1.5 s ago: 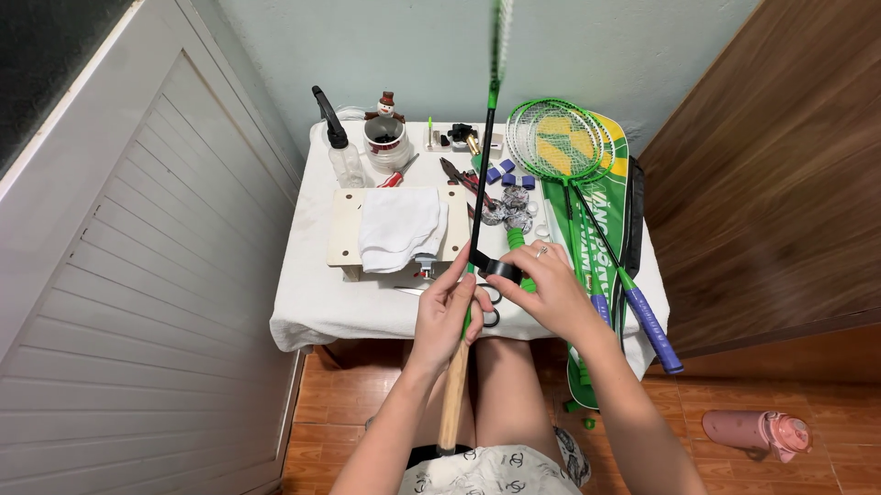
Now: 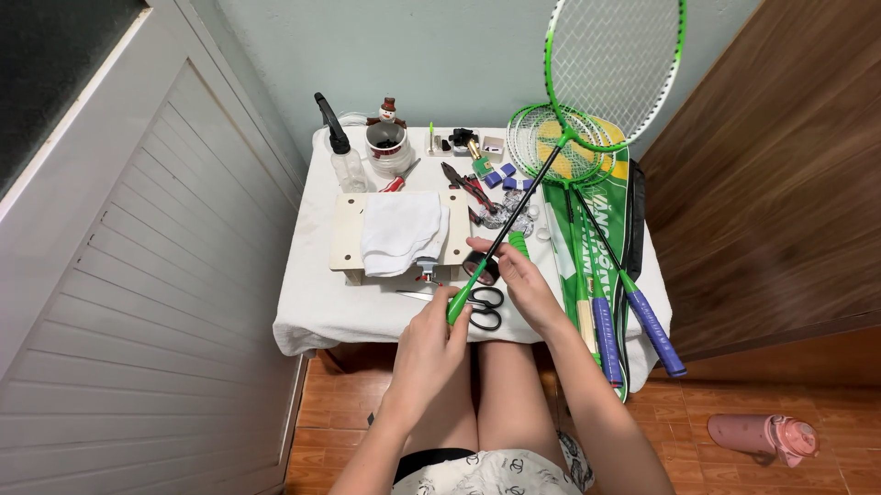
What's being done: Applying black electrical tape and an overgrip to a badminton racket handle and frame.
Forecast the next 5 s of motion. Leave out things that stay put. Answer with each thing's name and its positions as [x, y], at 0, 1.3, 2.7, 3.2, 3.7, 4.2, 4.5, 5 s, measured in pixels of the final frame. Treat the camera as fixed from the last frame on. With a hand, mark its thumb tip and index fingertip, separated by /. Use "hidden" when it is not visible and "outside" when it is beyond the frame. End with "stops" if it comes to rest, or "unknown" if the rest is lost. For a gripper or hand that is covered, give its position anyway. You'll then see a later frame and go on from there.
green and white badminton racket with bare wooden handle: [531, 188] [490, 150] [486, 156] [484, 160] [489, 156] [541, 183] [562, 173] [528, 140]
roll of black electrical tape: [480, 268] [507, 275] [505, 277] [500, 279] [500, 277] [496, 288] [511, 275] [502, 252]
left hand: [467, 308]/[458, 297] [469, 308]/[468, 285] [464, 295]/[476, 285] [454, 291]/[473, 295] [471, 289]/[481, 290] [473, 300]/[486, 315] [483, 321]/[467, 297] [465, 300]/[451, 286]
right hand: [504, 256]/[476, 250] [498, 291]/[509, 278] [495, 291]/[509, 277] [490, 293]/[506, 279] [490, 293]/[506, 278] [510, 281]/[495, 248] [518, 237]/[509, 237] [490, 276]/[505, 239]

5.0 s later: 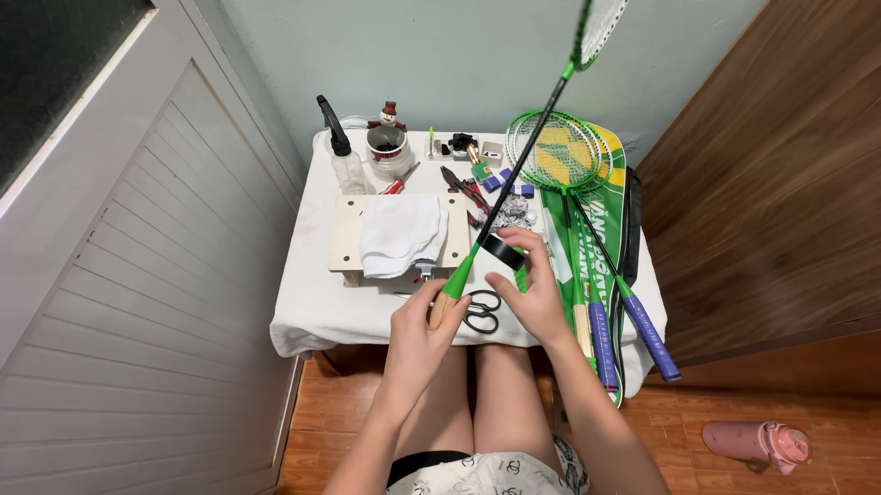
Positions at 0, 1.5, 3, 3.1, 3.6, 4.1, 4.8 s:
green and white badminton racket with bare wooden handle: [530, 142] [492, 143] [560, 164] [558, 169] [550, 160] [491, 133] [508, 147]
roll of black electrical tape: [504, 253] [511, 268] [495, 281] [491, 266] [502, 268] [495, 267] [498, 279]
left hand: [466, 300]/[453, 287] [463, 301]/[483, 288] [476, 318]/[451, 297] [465, 314]/[453, 297] [472, 310]/[460, 299] [470, 300]/[469, 286] [460, 307]/[483, 304]
right hand: [492, 277]/[507, 240] [504, 288]/[515, 267] [514, 229]/[502, 231] [515, 226]/[498, 226] [493, 273]/[484, 259] [488, 278]/[498, 266] [502, 301]/[504, 286]

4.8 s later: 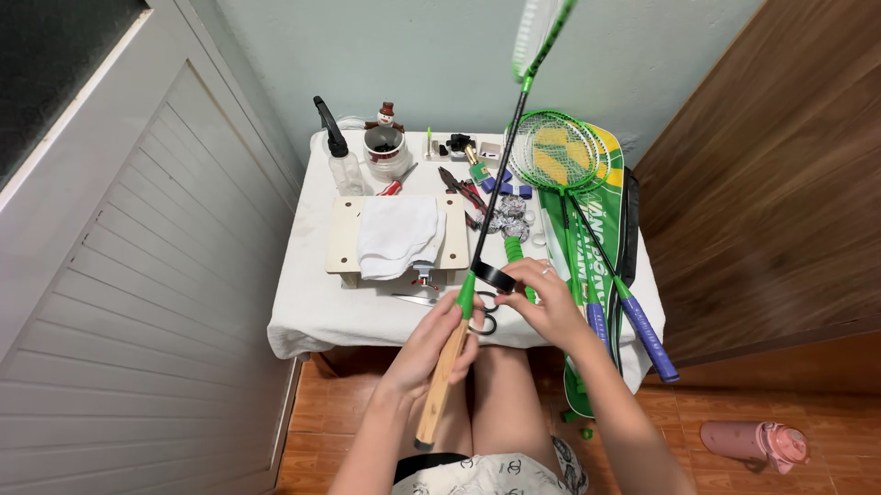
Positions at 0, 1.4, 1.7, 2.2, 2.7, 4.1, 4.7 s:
green and white badminton racket with bare wooden handle: [508, 147] [533, 146] [518, 148] [562, 177] [538, 187] [519, 148] [519, 154]
roll of black electrical tape: [497, 279] [511, 284] [507, 284] [515, 291] [501, 287] [524, 277] [522, 277]
left hand: [458, 307]/[482, 304] [462, 304]/[484, 297] [482, 317]/[490, 303] [491, 320]/[502, 312] [470, 302]/[456, 296] [467, 293]/[471, 296] [484, 307]/[493, 305]
right hand: [501, 301]/[503, 287] [520, 302]/[518, 290] [512, 305]/[513, 290] [520, 253]/[503, 246] [517, 256]/[493, 229] [515, 291]/[526, 275] [514, 290]/[524, 275]

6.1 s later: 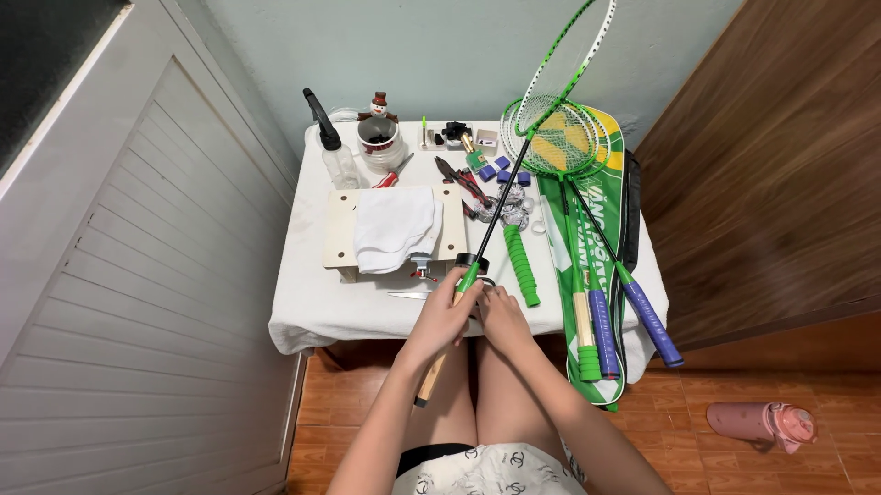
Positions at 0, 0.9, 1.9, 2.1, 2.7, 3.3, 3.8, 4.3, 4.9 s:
green and white badminton racket with bare wooden handle: [509, 183] [498, 186] [505, 202] [502, 197] [507, 195] [506, 200] [497, 201] [494, 176] [419, 169]
roll of black electrical tape: [472, 263] [469, 262] [493, 280] [479, 277] [481, 271] [482, 268] [471, 269] [464, 260] [464, 260]
black-handled scissors: [476, 296] [535, 354] [484, 338] [481, 348] [481, 339] [479, 336] [478, 332] [522, 313] [471, 173]
left hand: [480, 285]/[480, 280] [475, 283]/[475, 282] [474, 280]/[473, 294] [473, 277]/[470, 289] [476, 276]/[472, 288] [475, 278]/[469, 290] [472, 274]/[468, 284] [459, 279]/[459, 279] [411, 302]/[421, 301]
right hand: [478, 312]/[479, 293] [534, 384]/[538, 378] [503, 349]/[470, 378] [498, 358]/[466, 386] [493, 350]/[463, 376] [486, 345]/[463, 369] [482, 336]/[463, 363] [513, 338]/[515, 341] [486, 187]/[492, 180]

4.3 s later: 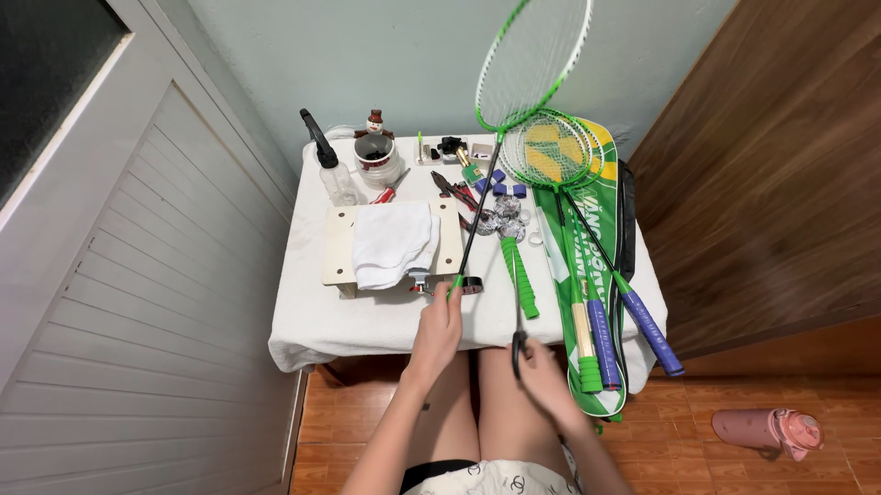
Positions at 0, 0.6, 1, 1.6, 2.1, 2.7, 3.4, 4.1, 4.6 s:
green and white badminton racket with bare wooden handle: [486, 188] [412, 184] [409, 182] [422, 175] [471, 125] [486, 117] [499, 116] [492, 121] [486, 136]
black-handled scissors: [519, 323] [465, 186] [445, 193] [442, 191] [431, 182] stops
left hand: [455, 291]/[455, 291] [407, 316]/[418, 315] [402, 312]/[411, 312] [412, 304]/[421, 304] [448, 269]/[475, 271] [454, 272]/[485, 289] [467, 276]/[476, 300] [466, 274]/[475, 299] [486, 302]/[477, 324]
right hand: [512, 349]/[514, 351] [480, 198]/[486, 191] [463, 205]/[462, 192] [460, 207]/[462, 187] [488, 235]/[454, 239] [488, 251]/[482, 254] [505, 238]/[457, 245] [494, 241]/[475, 244] [481, 232]/[464, 224]

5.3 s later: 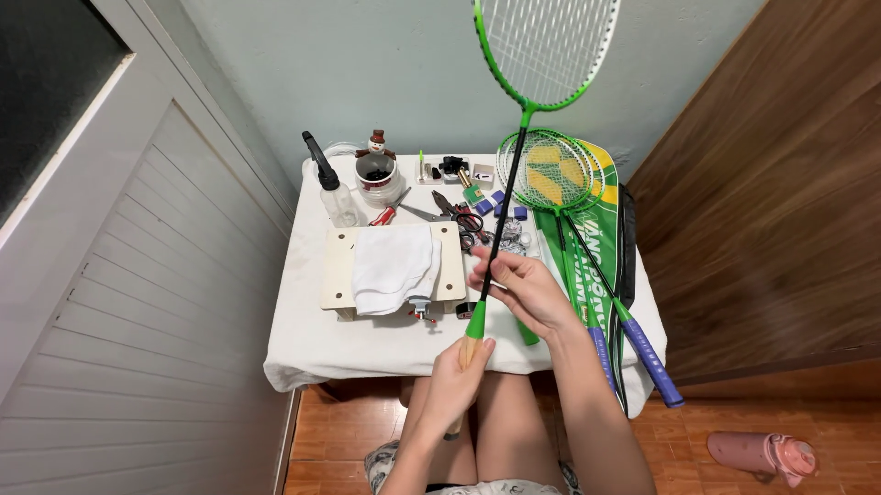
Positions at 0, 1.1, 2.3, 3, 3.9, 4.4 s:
green and white badminton racket with bare wooden handle: [509, 186] [497, 193] [505, 197] [510, 208] [504, 199] [402, 211]
left hand: [490, 342]/[486, 361] [479, 346]/[468, 346] [491, 360]/[482, 364] [491, 363]/[478, 357] [502, 369]/[500, 374] [437, 357]/[434, 376]
right hand: [495, 261]/[477, 252] [499, 198]/[482, 197] [538, 144]/[497, 156] [531, 174]/[503, 196] [518, 229]/[507, 269] [468, 280]/[453, 263]

